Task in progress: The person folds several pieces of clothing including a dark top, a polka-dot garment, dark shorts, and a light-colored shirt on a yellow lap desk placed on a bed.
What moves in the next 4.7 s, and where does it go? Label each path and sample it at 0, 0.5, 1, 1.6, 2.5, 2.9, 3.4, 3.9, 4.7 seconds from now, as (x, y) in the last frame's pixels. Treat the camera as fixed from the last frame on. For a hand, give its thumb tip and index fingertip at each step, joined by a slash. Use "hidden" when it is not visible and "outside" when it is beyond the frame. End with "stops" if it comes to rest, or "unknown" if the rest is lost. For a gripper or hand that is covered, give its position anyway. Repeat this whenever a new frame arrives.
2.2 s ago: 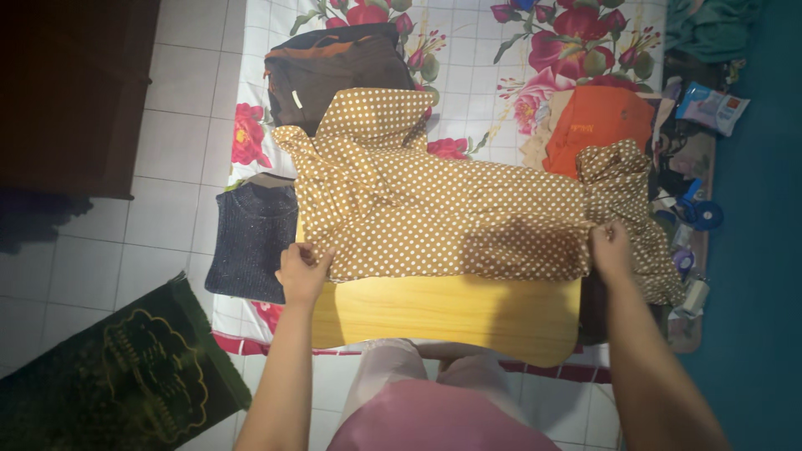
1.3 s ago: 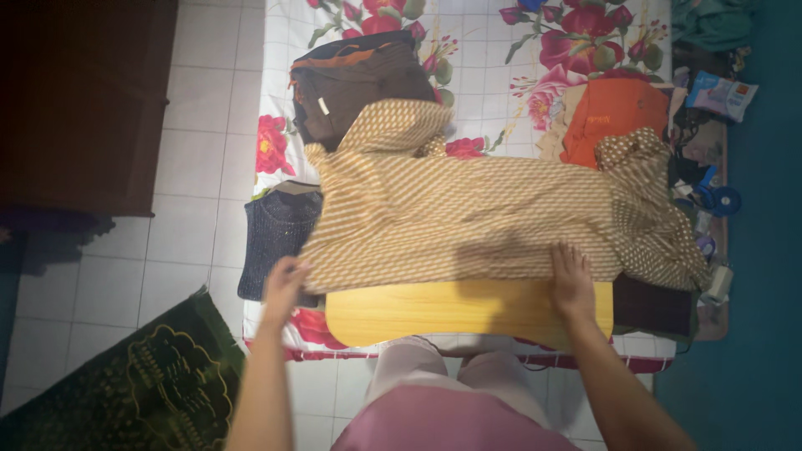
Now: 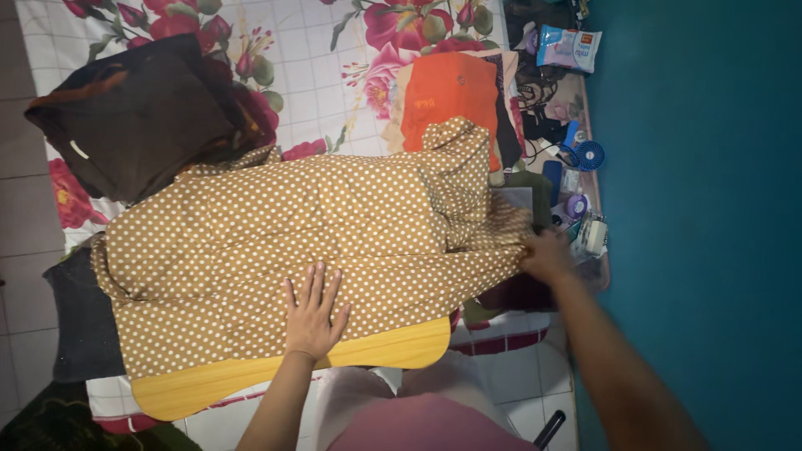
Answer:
mustard polka-dot garment: (307, 251) (324, 249) (318, 252) (336, 247) (317, 270) (287, 263) (289, 264) (290, 266) (294, 261)
left hand: (346, 306)/(336, 271) (347, 307)/(336, 271) (354, 309)/(344, 273) (301, 333)/(315, 294) (207, 304)/(171, 276) (209, 223)/(192, 194) (238, 199)/(235, 182) (74, 206)/(66, 196) (148, 244)/(171, 250)
right hand: (520, 258)/(517, 247) (561, 263)/(558, 255) (507, 243)/(522, 244) (587, 266)/(581, 256) (314, 295)/(321, 258) (268, 195)/(276, 165) (281, 190)/(297, 173) (435, 186)/(444, 172) (163, 292)/(166, 270)

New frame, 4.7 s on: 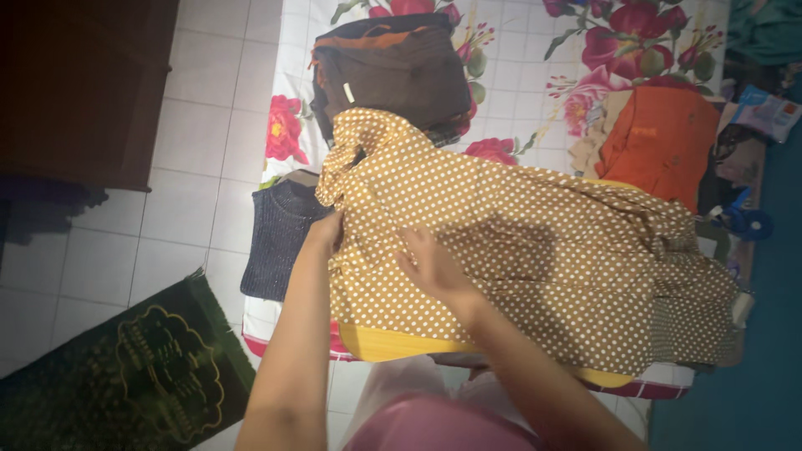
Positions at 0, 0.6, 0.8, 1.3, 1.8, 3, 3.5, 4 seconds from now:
mustard polka-dot garment: (501, 263) (499, 266) (519, 275) (515, 277) (529, 277) (525, 284) (515, 267) (516, 268)
left hand: (346, 206)/(356, 217) (302, 218)/(318, 214) (420, 311)/(413, 287) (355, 266)/(365, 268) (335, 281)/(309, 272) (407, 263)/(394, 236) (349, 268)/(341, 277) (350, 272)/(331, 271)
right hand: (402, 258)/(402, 238) (405, 256)/(415, 241) (448, 258)/(419, 271) (455, 336)/(450, 300) (545, 323)/(546, 311) (586, 296)/(583, 296) (430, 226)/(448, 229) (451, 213)/(461, 205)

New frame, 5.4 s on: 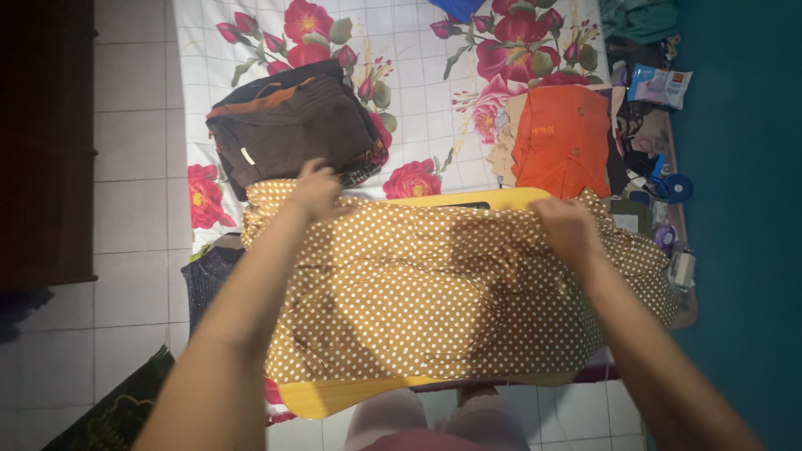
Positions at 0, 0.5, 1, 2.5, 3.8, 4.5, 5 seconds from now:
mustard polka-dot garment: (451, 288) (461, 304) (457, 311) (444, 300) (446, 330) (456, 312) (459, 312)
left hand: (352, 214)/(332, 203) (338, 379)/(317, 356) (288, 308)/(254, 297) (321, 316)/(310, 302) (326, 356)/(345, 331) (354, 338)/(340, 303) (324, 327)/(299, 296)
right hand: (541, 216)/(533, 209) (607, 290)/(634, 271) (450, 278)/(459, 250) (476, 277)/(494, 257) (444, 254)/(396, 258) (489, 273)/(478, 263) (539, 286)/(527, 277)

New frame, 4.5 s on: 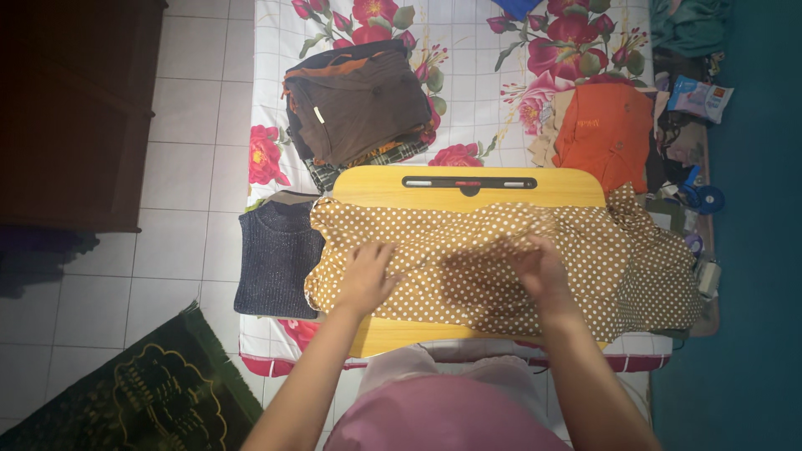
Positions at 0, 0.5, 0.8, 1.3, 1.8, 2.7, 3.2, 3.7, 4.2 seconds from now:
left hand: (405, 280)/(394, 247) (379, 265)/(362, 232) (413, 287)/(408, 272) (397, 296)/(393, 256) (391, 236)/(381, 222) (434, 264)/(422, 232) (406, 266)/(386, 222) (590, 255)/(589, 222) (579, 248)/(576, 216)
right hand: (530, 238)/(520, 230) (575, 257)/(562, 250) (556, 253)/(541, 253) (574, 254)/(570, 242) (542, 259)/(544, 268) (513, 260)/(536, 243) (541, 278)/(552, 253) (606, 228)/(595, 239) (661, 242)/(639, 238)

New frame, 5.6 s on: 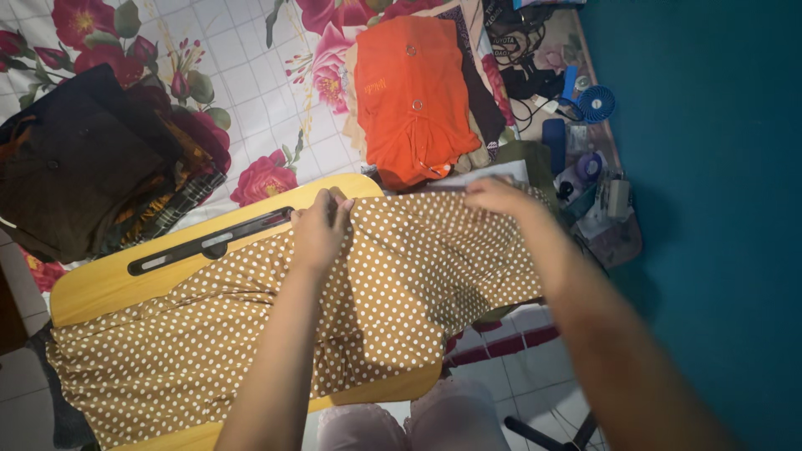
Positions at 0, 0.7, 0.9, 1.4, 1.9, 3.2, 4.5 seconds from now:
mustard polka-dot garment: (307, 316) (304, 308) (303, 307) (298, 302) (254, 353) (258, 340) (233, 350)
left hand: (351, 202)/(338, 208) (432, 277)/(422, 244) (427, 276)/(421, 247) (432, 278)/(429, 241) (144, 368)/(197, 321) (158, 379)/(153, 354) (63, 406)/(96, 387)
right hand: (470, 204)/(469, 201) (514, 244)/(566, 254) (509, 241)/(558, 252) (511, 234)/(517, 238) (381, 304)/(406, 270) (435, 300)/(450, 295) (346, 330)/(369, 297)

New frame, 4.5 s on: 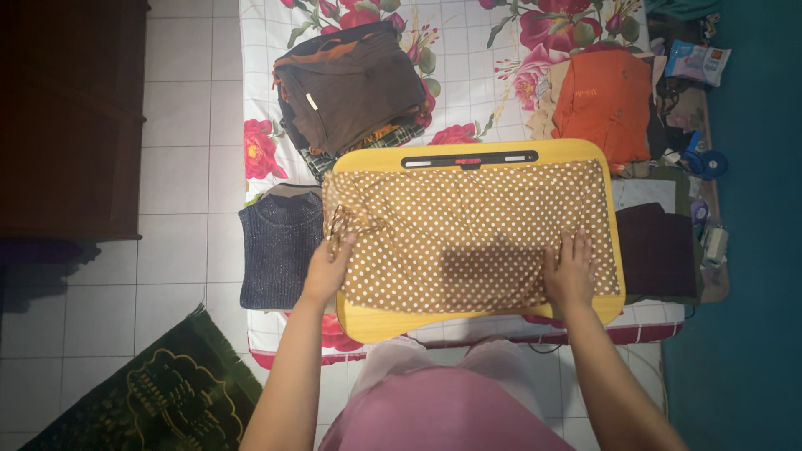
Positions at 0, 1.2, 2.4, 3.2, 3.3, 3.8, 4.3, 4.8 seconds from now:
mustard polka-dot garment: (470, 238) (472, 235) (449, 237) (471, 231) (470, 225) (499, 237) (482, 221) (479, 233)
left hand: (352, 239)/(351, 243) (325, 219)/(304, 215) (326, 275)/(307, 247) (375, 291)/(395, 258) (369, 286)/(381, 254) (338, 196)/(328, 189) (438, 235)/(429, 205) (442, 265)/(420, 229)
right hand: (548, 249)/(568, 229) (554, 219)/(581, 211) (580, 258)/(597, 226) (604, 266)/(590, 238) (610, 269)/(598, 241) (685, 170)/(683, 166) (522, 231)/(538, 210) (603, 237)/(631, 227)

